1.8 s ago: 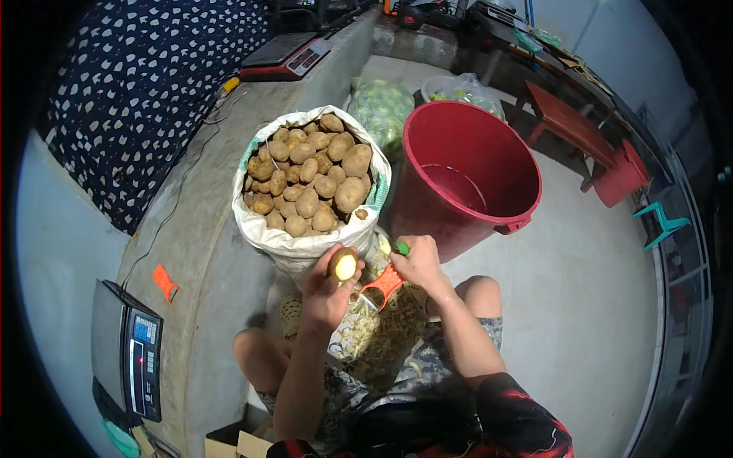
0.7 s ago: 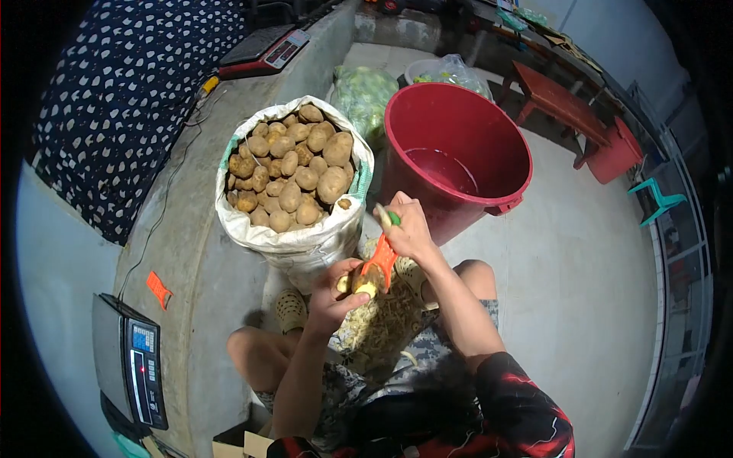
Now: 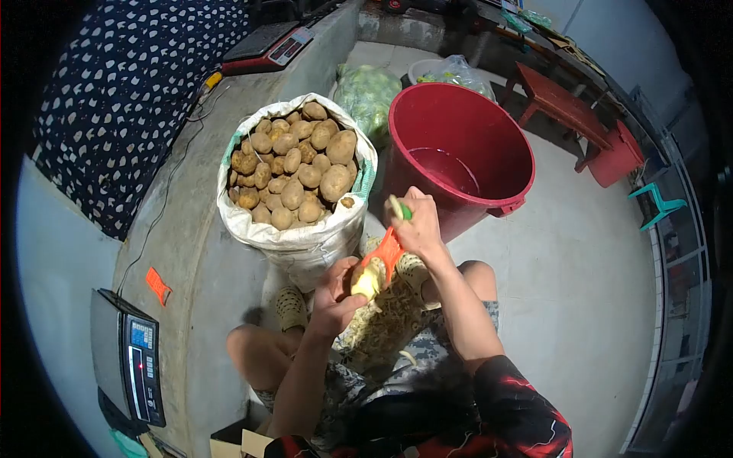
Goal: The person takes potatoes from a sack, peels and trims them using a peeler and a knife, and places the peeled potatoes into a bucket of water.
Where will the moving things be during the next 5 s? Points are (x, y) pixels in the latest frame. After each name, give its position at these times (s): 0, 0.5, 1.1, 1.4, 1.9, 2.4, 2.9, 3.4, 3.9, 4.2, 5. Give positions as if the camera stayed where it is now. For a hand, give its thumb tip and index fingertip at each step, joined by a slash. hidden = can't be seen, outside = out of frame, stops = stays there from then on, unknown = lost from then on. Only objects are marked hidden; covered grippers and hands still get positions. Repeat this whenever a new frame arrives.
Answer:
orange peeler: (385, 254) (390, 249) (393, 242) (391, 243) (384, 270) (394, 244) (386, 266) (390, 250) (385, 257) (383, 267) (389, 244)
green-handled knife: (401, 210) (410, 204) (413, 201) (407, 202) (402, 221) (415, 203) (407, 219) (414, 202) (406, 212) (404, 219) (411, 203)

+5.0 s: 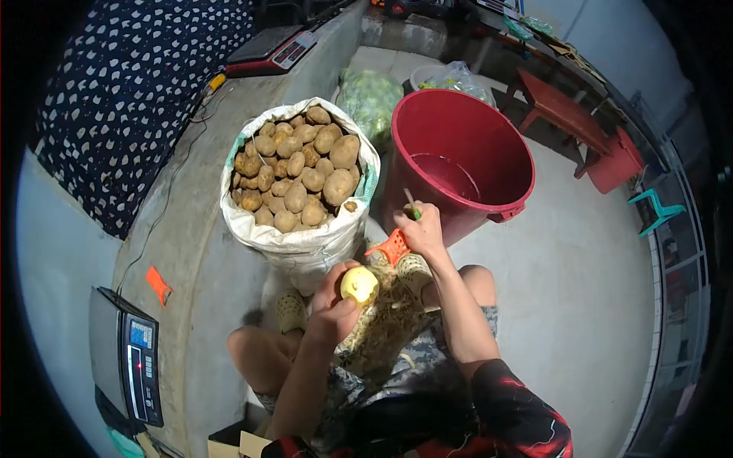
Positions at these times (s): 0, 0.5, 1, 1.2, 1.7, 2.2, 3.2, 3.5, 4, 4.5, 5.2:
small potato: (360, 285) (357, 281) (356, 284) (356, 281) (358, 282) (341, 267) (331, 273) (328, 272) stops
orange peeler: (392, 247) (383, 274) (393, 249) (386, 273) (400, 248) (397, 246) (363, 298) (364, 305) (359, 311) (361, 313) (375, 282)
green-handled knife: (413, 207) (407, 226) (419, 206) (413, 227) (427, 201) (426, 202) (360, 267) (355, 275) (348, 281) (348, 281) (377, 236)
left hand: (361, 304)/(357, 264) (359, 302)/(350, 262) (349, 305)/(349, 262) (359, 302)/(353, 261) (350, 300)/(351, 263) (332, 278)/(338, 247) (344, 284)/(320, 260) (342, 283)/(318, 262) (344, 281)/(317, 259) (341, 278)/(316, 259) (338, 283)/(320, 254)
right hand: (397, 218)/(406, 223) (388, 229)/(401, 232) (397, 217)/(405, 223) (390, 226)/(404, 229) (402, 215)/(411, 224) (403, 211)/(412, 223) (362, 269)/(372, 261) (362, 276)/(371, 268) (359, 281)/(369, 275) (353, 281)/(366, 275) (372, 245)/(385, 247)

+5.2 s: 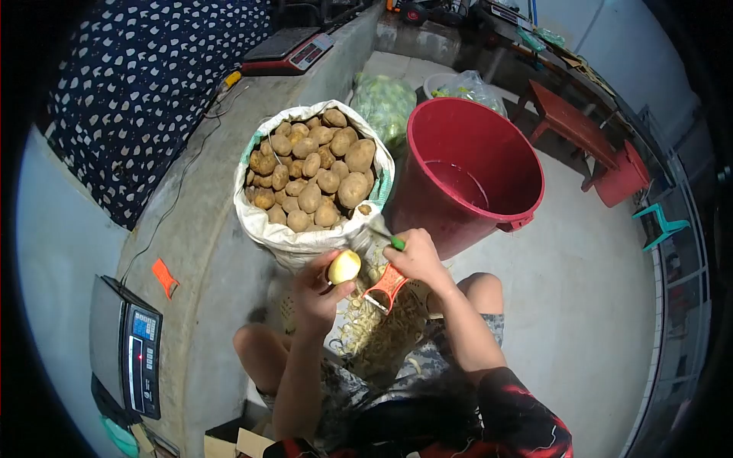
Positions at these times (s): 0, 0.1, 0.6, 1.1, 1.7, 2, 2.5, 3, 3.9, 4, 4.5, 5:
small potato: (344, 267) (348, 271) (372, 292) (372, 291) (373, 283) (373, 287) (378, 299) (377, 294) (368, 281) (369, 279) (366, 282) (372, 284)
orange peeler: (387, 285) (394, 272) (403, 267) (402, 251) (404, 251) (405, 252) (406, 271) (405, 269) (405, 252) (397, 270) (407, 259) (406, 256)
green-handled knife: (391, 239) (411, 229) (419, 217) (425, 209) (433, 211) (433, 211) (416, 220) (419, 215) (434, 209) (430, 228) (436, 212) (433, 217)
left hand: (352, 284)/(336, 254) (354, 289)/(339, 255) (380, 312)/(371, 276) (369, 309)/(370, 273) (368, 301)/(368, 268) (371, 305)/(369, 272) (383, 319)/(377, 281) (382, 316)/(375, 278) (359, 294)/(365, 267) (360, 291)/(368, 266) (370, 300)/(360, 260) (367, 297)/(369, 266)
right hand: (386, 248)/(398, 251) (398, 233)/(405, 240) (403, 227)/(415, 234) (408, 220)/(417, 229) (411, 220)/(416, 227) (412, 221)/(420, 228) (402, 232)/(415, 241) (400, 232)/(414, 242) (411, 223)/(421, 231) (408, 230)/(418, 232) (412, 222)/(422, 235) (414, 219)/(421, 227)

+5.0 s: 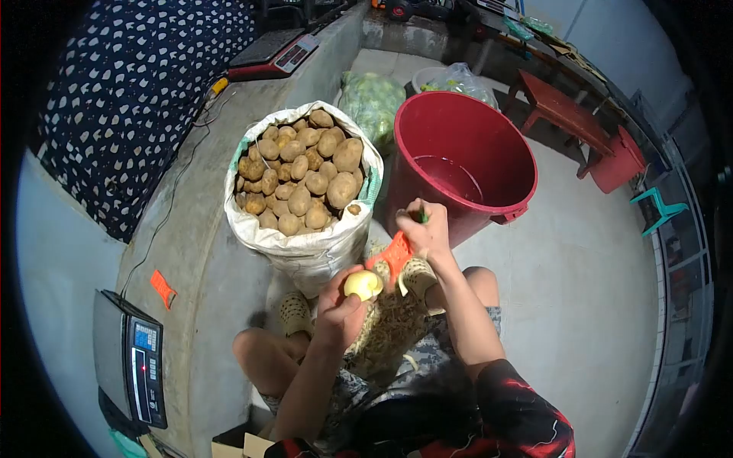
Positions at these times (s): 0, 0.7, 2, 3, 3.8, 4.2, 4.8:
small potato: (362, 285) (359, 286) (355, 278) (389, 255) (487, 197) hidden hidden
orange peeler: (395, 254) (399, 247) (396, 249) (443, 223) (494, 217) (474, 222) (462, 225)
green-handled knife: (421, 214) (437, 211) (421, 209) (483, 201) (534, 202) (509, 202) (495, 202)
large brown potato: (348, 155) (348, 155) (348, 155) (348, 155) (348, 155) (348, 155) (334, 141)
left hand: (357, 298)/(358, 266) (358, 299)/(356, 269) (331, 277)/(349, 261) (394, 265)/(387, 245) (442, 176)/(442, 163) (359, 167)/(352, 146) (359, 161)/(355, 138)
right hand: (401, 216)/(410, 224) (407, 213)/(414, 219) (406, 218)/(416, 221) (464, 193)/(465, 207) (510, 190)/(509, 204) (492, 189)/(491, 208) (480, 192)/(480, 204)

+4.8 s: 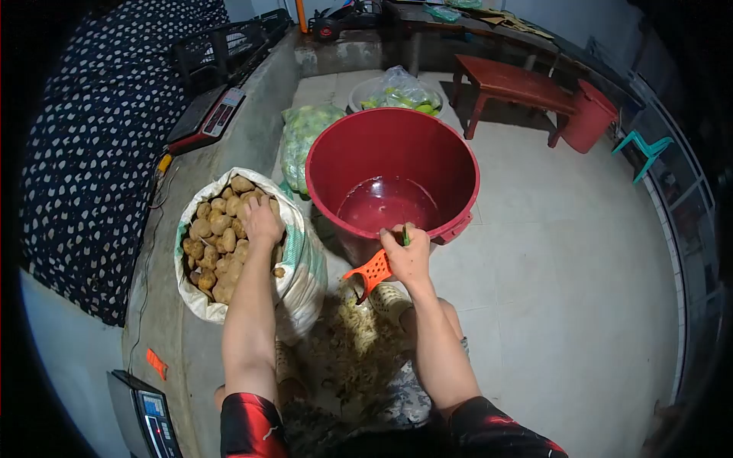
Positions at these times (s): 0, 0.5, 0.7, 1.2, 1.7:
orange peeler: (371, 273) (363, 280) (356, 286) (332, 315) (308, 328)
green-handled knife: (407, 236) (391, 241) (376, 243) (339, 275) (320, 294)
large brown potato: (252, 206) (255, 223) (234, 248) (273, 336) (287, 339)
left hand: (276, 221)/(267, 199) (264, 233)/(241, 215) (213, 251)/(215, 235) (249, 327)/(270, 322) (263, 329)/(276, 321)
right hand: (384, 232)/(391, 242) (376, 244)/(384, 249) (364, 251)/(373, 255) (334, 284)/(344, 279) (298, 286)/(317, 295)

